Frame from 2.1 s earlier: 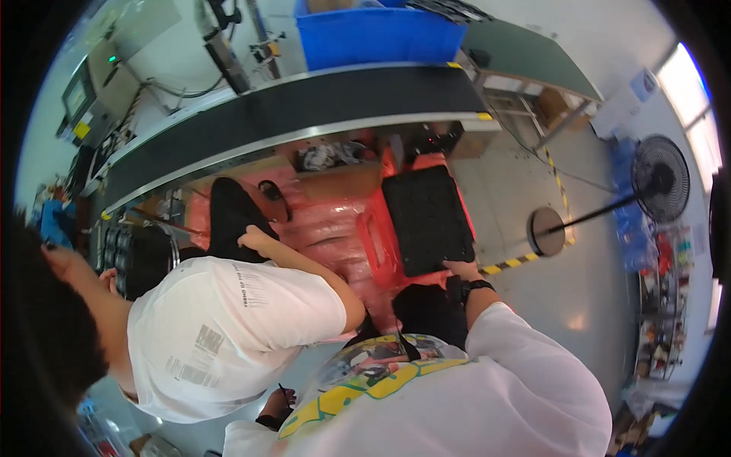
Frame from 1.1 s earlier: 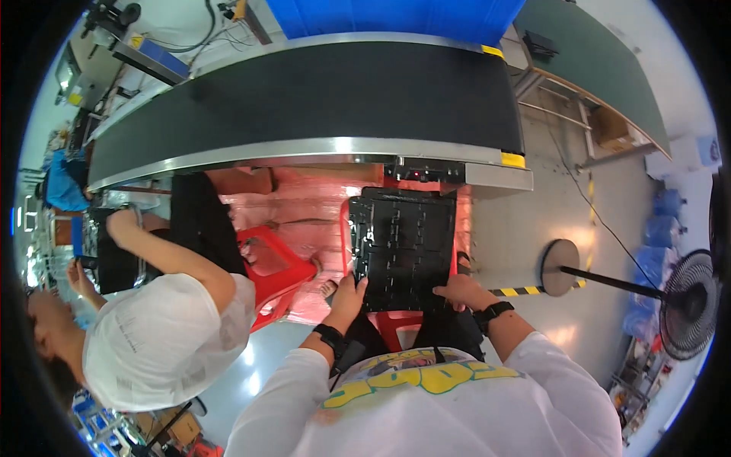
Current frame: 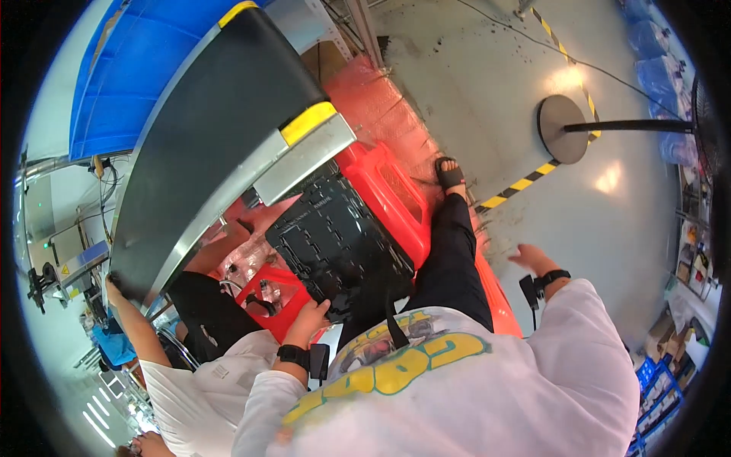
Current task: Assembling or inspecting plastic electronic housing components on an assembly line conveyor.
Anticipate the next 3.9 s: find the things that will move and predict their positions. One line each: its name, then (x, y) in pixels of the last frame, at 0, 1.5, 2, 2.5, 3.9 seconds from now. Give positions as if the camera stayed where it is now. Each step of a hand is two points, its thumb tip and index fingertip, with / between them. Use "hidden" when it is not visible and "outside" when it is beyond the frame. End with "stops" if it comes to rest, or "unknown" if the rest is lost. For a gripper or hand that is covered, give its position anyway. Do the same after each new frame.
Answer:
black plastic tray: (337, 249) (336, 245) (336, 245) (336, 245) (441, 277)
left hand: (327, 301)/(326, 307) (313, 322)/(313, 326) (228, 276)/(235, 283) (145, 212)/(144, 211) (326, 345)/(303, 339)
right hand: (506, 263)/(516, 254) (489, 310)/(491, 290) (569, 251)/(567, 215) (642, 227)/(634, 160) (535, 231)/(520, 208)

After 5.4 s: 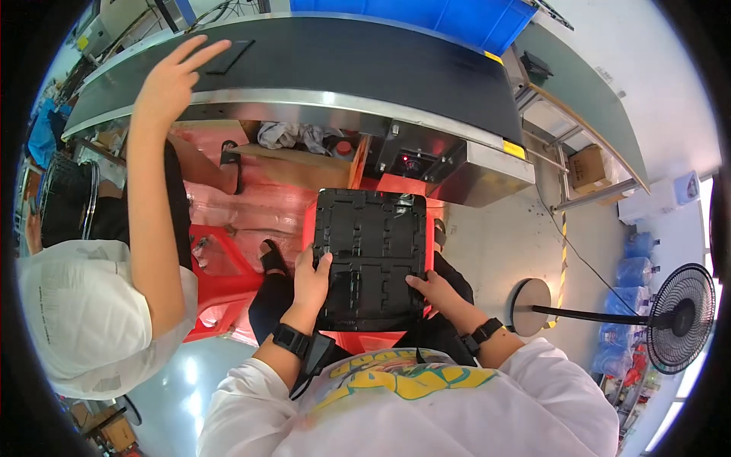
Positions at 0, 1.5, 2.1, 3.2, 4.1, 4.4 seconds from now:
black plastic tray: (369, 259) (381, 257) (379, 256) (375, 261) (396, 276) (396, 276)
flat black battery: (231, 57) (231, 57) (493, 91) hidden (366, 243) (366, 243)
left hand: (329, 257)/(317, 244) (353, 270)/(322, 243) (349, 271)/(323, 244) (338, 272)/(313, 239) (292, 112)/(284, 98) (316, 25)/(301, 16)
right hand: (409, 278)/(420, 284) (475, 79)/(495, 37) (483, 96)/(493, 76) (372, 230)/(356, 199) (499, 397)/(505, 381) (613, 450)/(609, 442)

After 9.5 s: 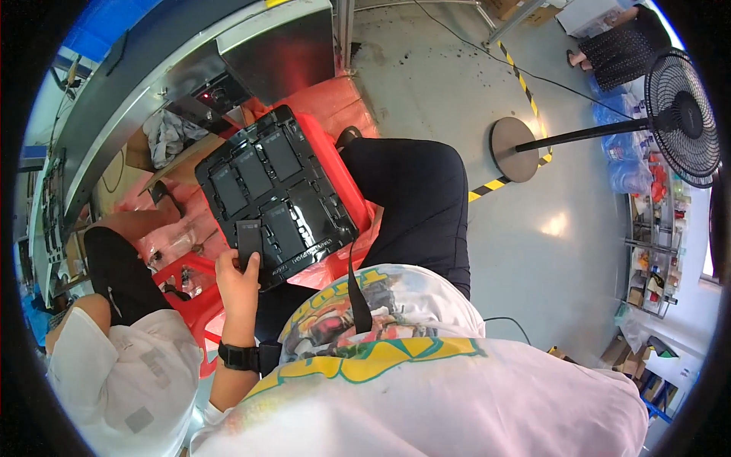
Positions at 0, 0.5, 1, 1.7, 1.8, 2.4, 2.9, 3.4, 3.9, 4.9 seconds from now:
black plastic tray: (51, 217) (51, 217) (51, 217) (77, 153) (89, 144) (124, 204) (129, 234) (190, 251) (275, 197) (265, 202)
flat black battery: hidden hidden hidden (204, 7) (257, 140) (311, 199) (316, 207) hidden hidden hidden
left hand: (254, 258)/(240, 258) (261, 258)/(246, 257) (242, 247)/(229, 247) (97, 165)/(107, 162) (104, 166)/(111, 163) (121, 289)/(122, 262) (134, 325)/(131, 297) (164, 319)/(163, 293) (237, 235)/(231, 230) (74, 101)/(72, 106)
right hand: (479, 330)/(480, 331) (491, 318)/(488, 313) unknown

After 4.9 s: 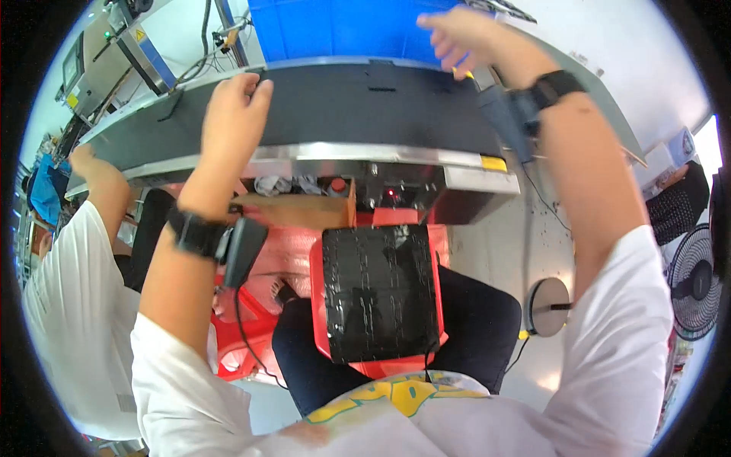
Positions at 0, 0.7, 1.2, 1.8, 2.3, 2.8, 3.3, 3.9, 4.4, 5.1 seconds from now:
flat black battery: (382, 75) (375, 216) (373, 260) stops
flat black battery: (254, 77) (289, 106) (343, 263) stops
flat black battery: (169, 105) (169, 105) (169, 105) (169, 105) (370, 79) (413, 254) (403, 262) stops
flat black battery: hidden hidden (144, 125) (144, 125) (144, 125) (144, 125) (144, 125) (361, 74) (404, 297) (382, 325)
flat black battery: hidden hidden hidden hidden (175, 124) (175, 124) (175, 124) (246, 84) (286, 142) (350, 324)
left hand: (261, 90)/(248, 88) (290, 110)/(284, 117) (343, 280)/(330, 270) (356, 285)/(327, 256) (376, 299)/(366, 267) (387, 304)/(380, 271) (355, 286)/(340, 255) (251, 86)/(237, 88) (268, 141)/(263, 153) (349, 335)/(330, 325)
right hand: (410, 26)/(429, 50) (378, 233)/(399, 240) (379, 269)/(395, 267) (370, 37)/(381, 58) (354, 76)/(374, 77) (409, 254)/(417, 263) (392, 209)/(404, 225) (353, 81)/(380, 81) (400, 306)/(415, 311) (415, 326)/(429, 328)

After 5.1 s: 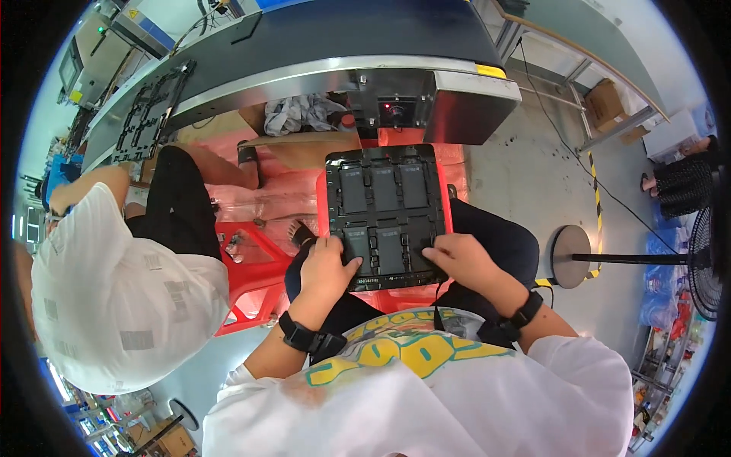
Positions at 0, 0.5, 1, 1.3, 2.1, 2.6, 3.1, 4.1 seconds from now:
black plastic tray: (151, 112) (151, 112) (151, 112) (229, 80) (358, 228) (385, 233) (388, 212) (387, 213)
flat black battery: (246, 29) (246, 29) (362, 8) (381, 42) hidden hidden hidden hidden
flat black battery: hidden hidden (133, 84) (133, 84) (133, 84) (133, 84) (133, 84) (337, 13)
flat black battery: hidden hidden hidden hidden (149, 79) (149, 79) (149, 79) (248, 20)
left hand: (358, 263)/(339, 253) (365, 274)/(357, 239) (208, 155)/(225, 155) (206, 118)/(224, 113) (258, 248)/(276, 241) (309, 239)/(310, 236) (327, 224)/(320, 212) (250, 21)/(233, 23)
right hand: (425, 253)/(441, 257) (408, 52)/(426, 76) (337, 6)/(359, 5) (387, 61)/(420, 73) (424, 305)/(427, 299) (433, 293)/(440, 293) (452, 289)/(463, 284) outside/(350, 6)

